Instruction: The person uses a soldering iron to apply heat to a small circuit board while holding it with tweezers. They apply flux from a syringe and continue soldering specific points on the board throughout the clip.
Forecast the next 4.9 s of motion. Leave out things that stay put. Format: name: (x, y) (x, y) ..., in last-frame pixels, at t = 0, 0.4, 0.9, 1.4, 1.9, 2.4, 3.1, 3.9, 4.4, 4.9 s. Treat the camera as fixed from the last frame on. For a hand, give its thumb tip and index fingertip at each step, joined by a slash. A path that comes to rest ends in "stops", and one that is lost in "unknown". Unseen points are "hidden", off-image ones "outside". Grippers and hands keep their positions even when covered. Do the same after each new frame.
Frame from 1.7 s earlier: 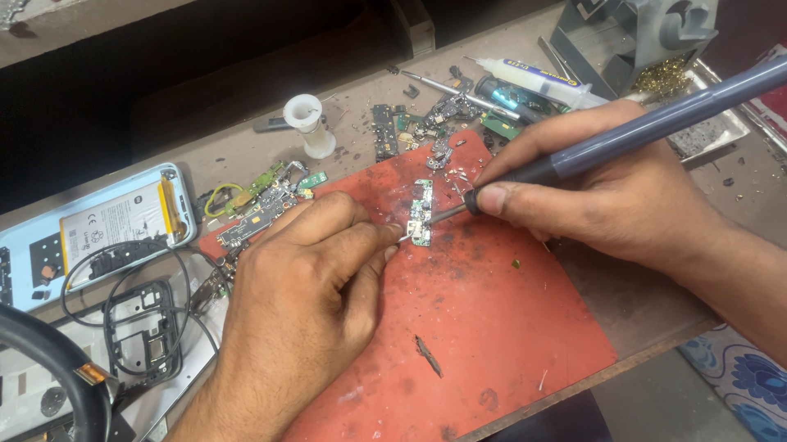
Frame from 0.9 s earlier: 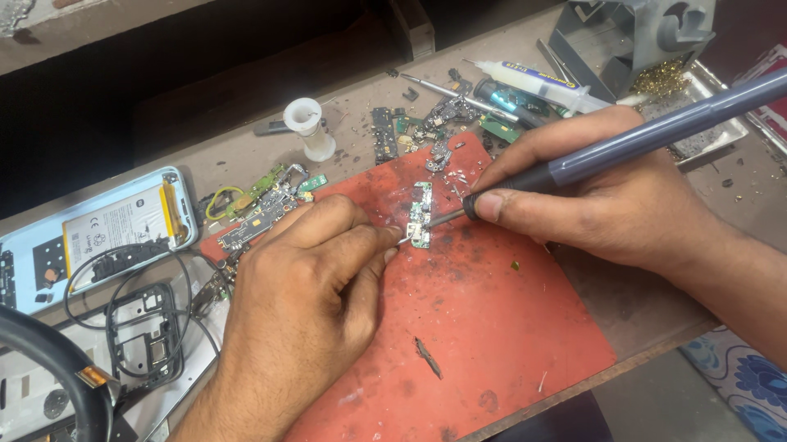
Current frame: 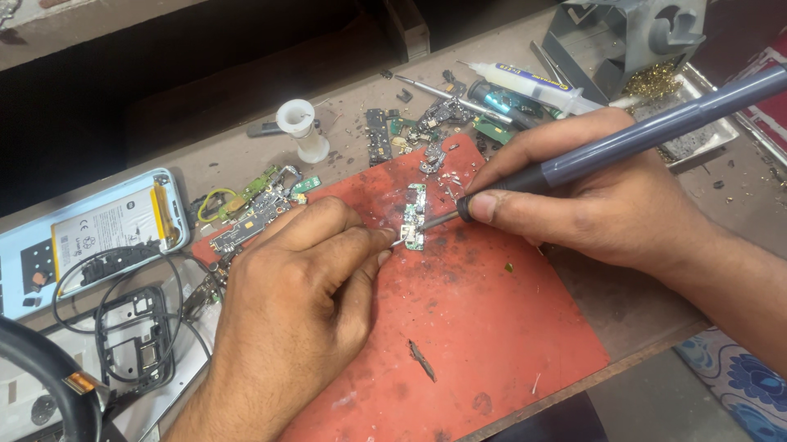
blue-handled soldering iron: (606, 149) (606, 149) (605, 146) (605, 150) (609, 151) (609, 151) (610, 153) (651, 129) (688, 125) (698, 130)
metal tweezers: (395, 244) (395, 242) (395, 243) (395, 243) (397, 242) (398, 243) (397, 242) (399, 256) (399, 264) (406, 242)
left hand: (372, 261)/(388, 241) (370, 261)/(385, 246) (372, 260)/(386, 244) (371, 258)/(388, 242) (371, 259)/(389, 242) (374, 259)/(389, 243) (372, 258)/(390, 240) (375, 252)/(393, 221) (383, 269)/(410, 222) (398, 256)/(393, 224)
right hand: (483, 211)/(478, 195) (487, 210)/(479, 194) (484, 207)/(480, 194) (484, 210)/(479, 190) (489, 215)/(483, 195) (488, 214)/(483, 194) (491, 221)/(484, 198) (514, 160)/(501, 151) (552, 113)/(536, 90) (552, 115)/(540, 89)

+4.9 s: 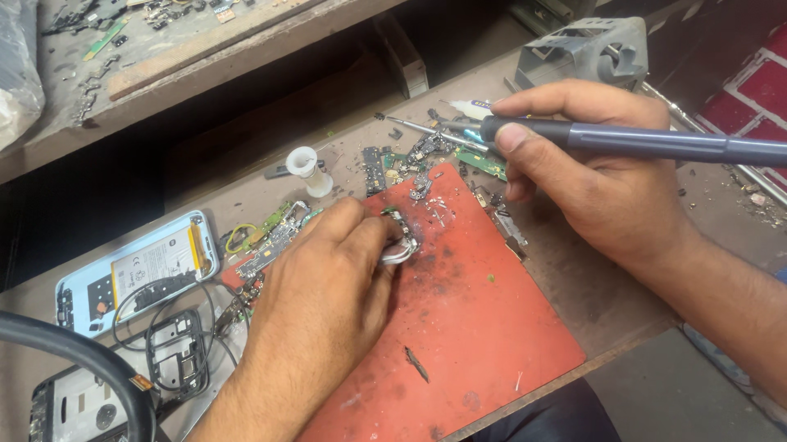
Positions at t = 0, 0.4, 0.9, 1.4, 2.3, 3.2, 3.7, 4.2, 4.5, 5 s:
blue-handled soldering iron: (633, 142) (631, 143) (635, 142) (753, 99) (716, 30) (649, 172) (652, 172) (654, 178) stops
metal tweezers: (393, 255) (389, 248) (389, 247) (439, 156) hidden (340, 207) (354, 219) (351, 205) (350, 209) (342, 195)
small green circuit board with port: (400, 225) (406, 237) stops
flux syringe: (480, 110) (480, 110) (480, 110) (480, 110) hidden (357, 147) (368, 160) (382, 179) (383, 170) (380, 145)
left hand: (387, 268)/(381, 240) (377, 252)/(403, 210) (389, 259)/(383, 232) (432, 162)/(443, 145) (391, 15)/(372, 21) (364, 167)/(240, 17) (360, 207)/(267, 35) (386, 201)/(280, 10) (397, 195)/(273, 30) (392, 167)/(260, 57)
right hand: (508, 138)/(498, 116) (508, 137)/(495, 115) (506, 136)/(497, 114) (684, 70)/(666, 66) (728, 69)/(672, 83) (558, 146)/(543, 121) (560, 147)/(544, 120) (560, 149)/(544, 122) stops

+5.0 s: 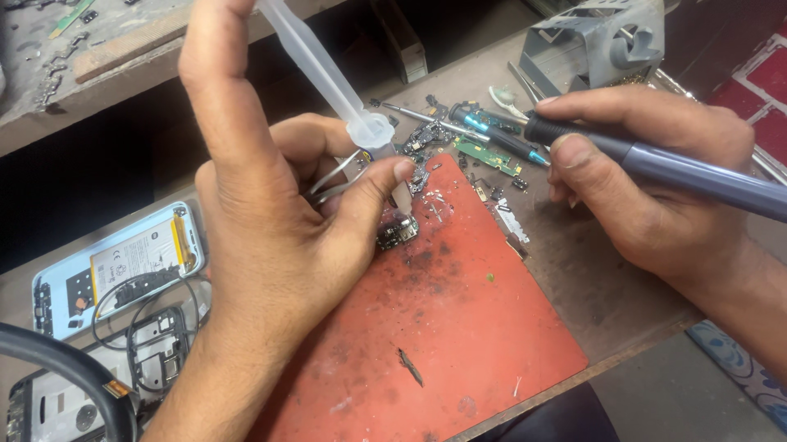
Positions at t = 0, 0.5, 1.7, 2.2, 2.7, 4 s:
blue-handled soldering iron: (668, 169) (666, 169) (651, 172) (651, 171) stops
metal tweezers: (330, 184) (335, 185) (341, 186) (339, 188) (345, 187) (338, 192)
left hand: (384, 154)/(232, 27) (394, 158)/(248, 23) (392, 163)/(251, 30) (399, 159)/(246, 23) (397, 161)/(249, 23) (398, 162)/(314, 43)
right hand: (564, 141)/(548, 107) (563, 140)/(547, 107) (548, 153)/(531, 125) stops

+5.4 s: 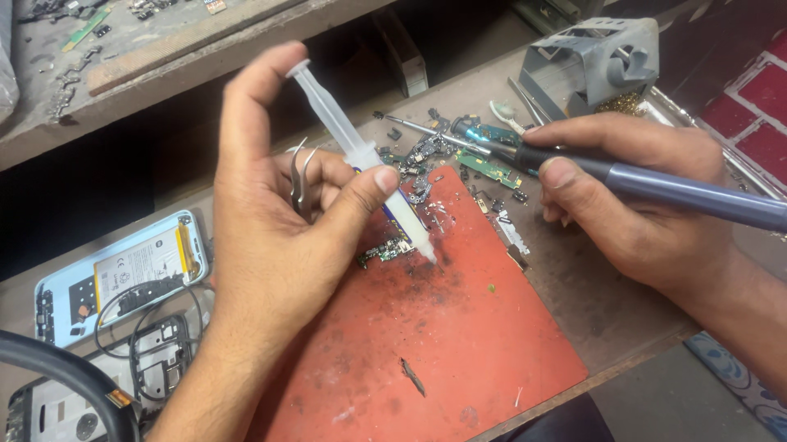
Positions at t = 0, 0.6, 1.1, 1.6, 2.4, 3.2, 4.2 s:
blue-handled soldering iron: (654, 187) (653, 187) (650, 186) (649, 186) (649, 187) (697, 149) (705, 160)
metal tweezers: (299, 184) (283, 185) (292, 196) (288, 193) (282, 195) (316, 138) (349, 144)
flux syringe: (364, 157) (340, 138) (340, 157) (334, 156) (333, 156) (338, 95) (505, 124)
left hand: (386, 176)/(300, 58) (363, 161)/(265, 52) (357, 168)/(267, 59) (353, 165)/(258, 69) (349, 162)/(258, 71) (348, 118)/outside (342, 160)/(369, 124)
right hand: (550, 168)/(534, 141) (550, 167)/(534, 142) (552, 166)/(533, 141) (551, 166)/(532, 142) (548, 168)/(532, 142) (624, 122)/(602, 104) (596, 141)/(596, 106)

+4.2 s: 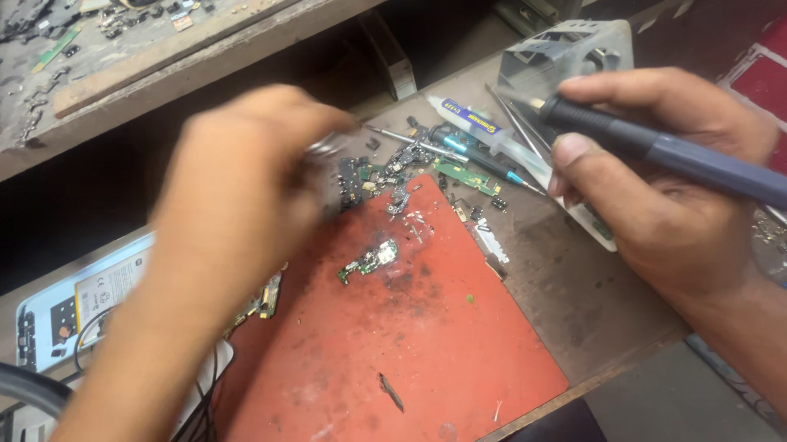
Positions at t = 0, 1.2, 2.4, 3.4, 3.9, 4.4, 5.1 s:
blue-handled soldering iron: (682, 156) (598, 139) (577, 122) (578, 120) (579, 122) (595, 133) (598, 133)
metal tweezers: (322, 150) (306, 213) (339, 240) (342, 240) (346, 242) (253, 189) (372, 245)
white plastic solder spool: hidden (347, 192) (376, 213) (378, 213) (382, 213) (289, 176) (288, 176)
left hand: (316, 167)/(342, 128) (355, 210)/(347, 153) (382, 234)/(375, 176) (384, 235)/(377, 178) (381, 231)/(377, 176) (292, 181)/(274, 147) (386, 255)/(381, 225)
right hand: (572, 139)/(571, 102) (540, 148)/(509, 138) (526, 131)/(519, 150) (524, 133)/(516, 154) (525, 135)/(517, 154) (519, 138)/(514, 150) (523, 137)/(513, 146)

